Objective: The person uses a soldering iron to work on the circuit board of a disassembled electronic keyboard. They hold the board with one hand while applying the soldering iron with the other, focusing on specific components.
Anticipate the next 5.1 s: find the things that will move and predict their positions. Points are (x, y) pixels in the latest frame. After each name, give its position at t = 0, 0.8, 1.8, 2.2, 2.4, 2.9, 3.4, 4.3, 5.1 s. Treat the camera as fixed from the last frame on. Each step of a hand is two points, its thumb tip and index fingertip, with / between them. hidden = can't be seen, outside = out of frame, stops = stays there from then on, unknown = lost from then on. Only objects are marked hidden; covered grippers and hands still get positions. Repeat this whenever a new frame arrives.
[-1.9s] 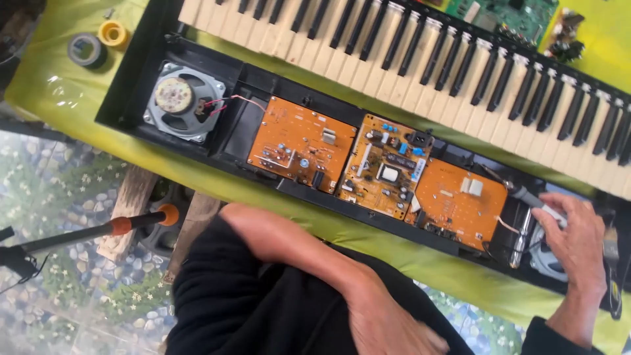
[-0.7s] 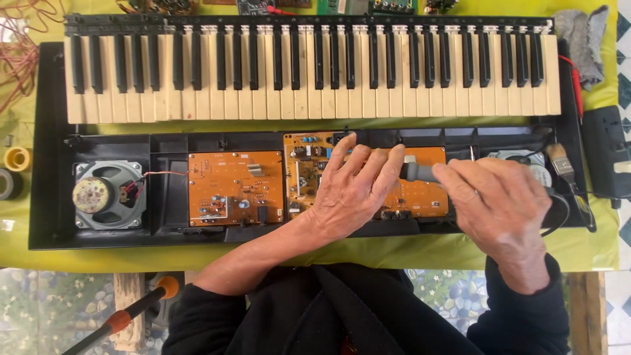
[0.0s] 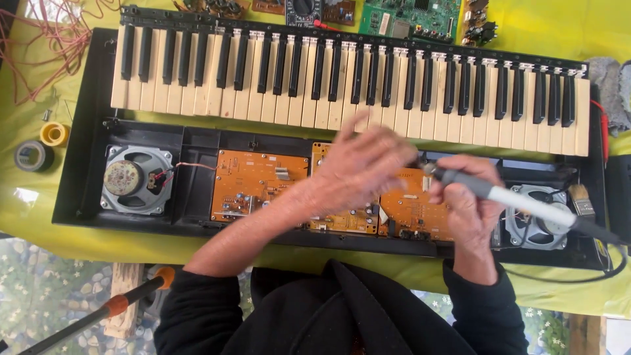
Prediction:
white and grey soldering iron: (498, 194) (446, 160) (409, 184) (415, 177) (409, 173) (392, 138) (395, 148) (393, 157) (395, 152)
left hand: (409, 178)/(410, 149) (359, 157)/(356, 156) (352, 173)/(350, 147) (351, 184)/(349, 145) (351, 187)/(349, 146) (350, 188)/(350, 140) (333, 190)/(333, 153) (319, 175)/(320, 149) (322, 157)/(331, 151)
right hand: (450, 183)/(441, 164) (406, 150)/(407, 143) (372, 165)/(376, 165) (381, 155)/(380, 161) (372, 153)/(376, 158) (360, 147)/(363, 141) (361, 151)/(368, 143) stops

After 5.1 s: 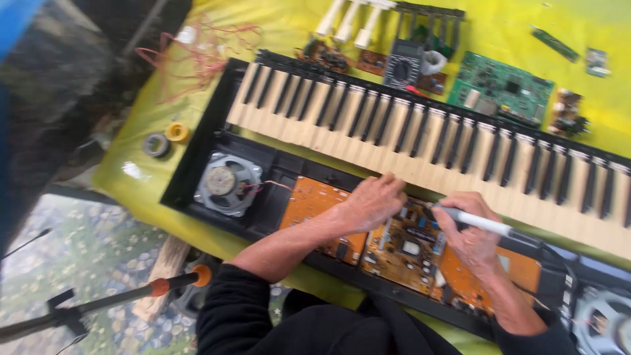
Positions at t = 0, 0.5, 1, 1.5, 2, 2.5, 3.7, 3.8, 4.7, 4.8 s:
left hand: (387, 204)/(396, 200) (392, 210)/(400, 198) (394, 209)/(402, 197) (395, 235)/(397, 206) (396, 235)/(397, 206) (395, 238)/(395, 208) (390, 236)/(395, 199) stops
right hand: (432, 210)/(441, 206) (439, 205)/(448, 202) (436, 205)/(442, 216) (436, 201)/(444, 217) (442, 204)/(445, 211) (440, 211)/(445, 219) (436, 207)/(445, 207) stops

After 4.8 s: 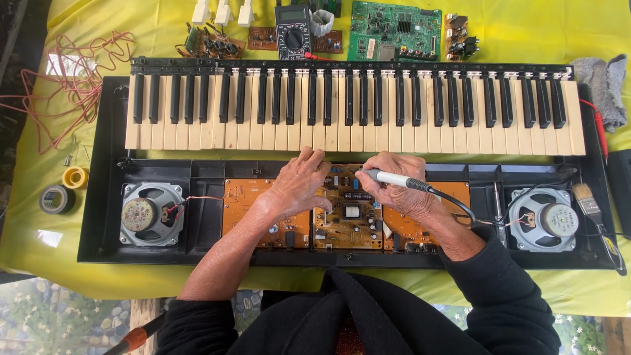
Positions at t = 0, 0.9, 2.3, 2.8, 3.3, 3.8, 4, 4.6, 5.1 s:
left hand: (329, 210)/(324, 173) (330, 210)/(324, 172) (342, 207)/(347, 166) (341, 208)/(346, 167) (343, 207)/(346, 167) stops

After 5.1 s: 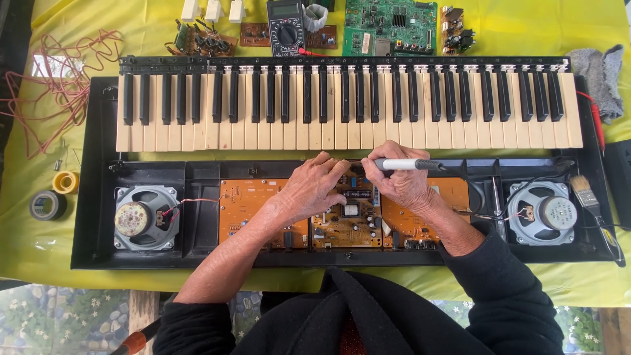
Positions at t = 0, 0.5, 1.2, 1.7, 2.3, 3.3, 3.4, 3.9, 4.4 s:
white and grey soldering iron: (391, 164) (414, 160) (406, 155) (396, 163) (401, 169) (407, 153) (406, 152) (414, 149) (415, 156)
right hand: (364, 167)/(369, 159) (383, 151)/(395, 156) (383, 151)/(395, 160) (379, 155)/(390, 167) (370, 166)/(399, 171) (380, 157)/(381, 153) (379, 156)/(382, 151) (386, 152)/(389, 150) (392, 144)/(392, 146)

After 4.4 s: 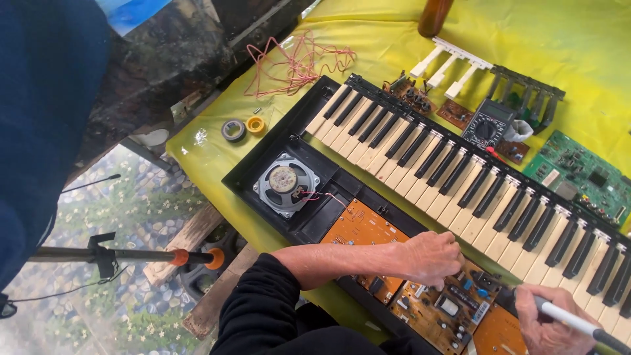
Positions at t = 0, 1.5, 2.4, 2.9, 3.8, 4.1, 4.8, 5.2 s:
white and grey soldering iron: (551, 310) (532, 311) (537, 310) (532, 305) (518, 305) (518, 306) (521, 321) (515, 312)
left hand: (444, 287)/(451, 260) (435, 283)/(442, 253) (434, 281)/(444, 253) (431, 280)/(445, 254) (431, 281)/(443, 256) (431, 281)/(442, 255) (411, 291)/(427, 252) (410, 285)/(432, 251)
right hand: (532, 282)/(528, 283) (513, 283)/(517, 293) (512, 285)/(516, 290) (510, 279)/(513, 289) (493, 278)/(500, 276) (493, 277)/(499, 277) (495, 285)/(497, 293) (491, 281)/(493, 286)

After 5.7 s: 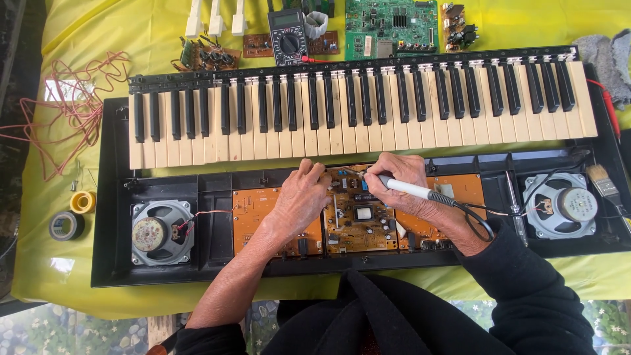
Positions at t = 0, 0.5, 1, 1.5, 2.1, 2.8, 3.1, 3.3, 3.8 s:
white and grey soldering iron: (396, 184) (381, 189) (387, 184) (394, 178) (472, 204) (439, 203) (438, 210) (434, 209) (433, 208)
left hand: (326, 201)/(326, 181) (325, 200)/(325, 180) (328, 199)/(326, 180) (330, 194)/(325, 184) (350, 224)/(349, 209) (384, 272)/(376, 243) (381, 268)/(376, 242) stops
right hand: (368, 174)/(370, 178) (352, 177)/(356, 182) (357, 173)/(361, 178) (362, 167)/(359, 170) (426, 202)/(428, 186) (407, 197)/(411, 189) (407, 199)/(411, 193) stops

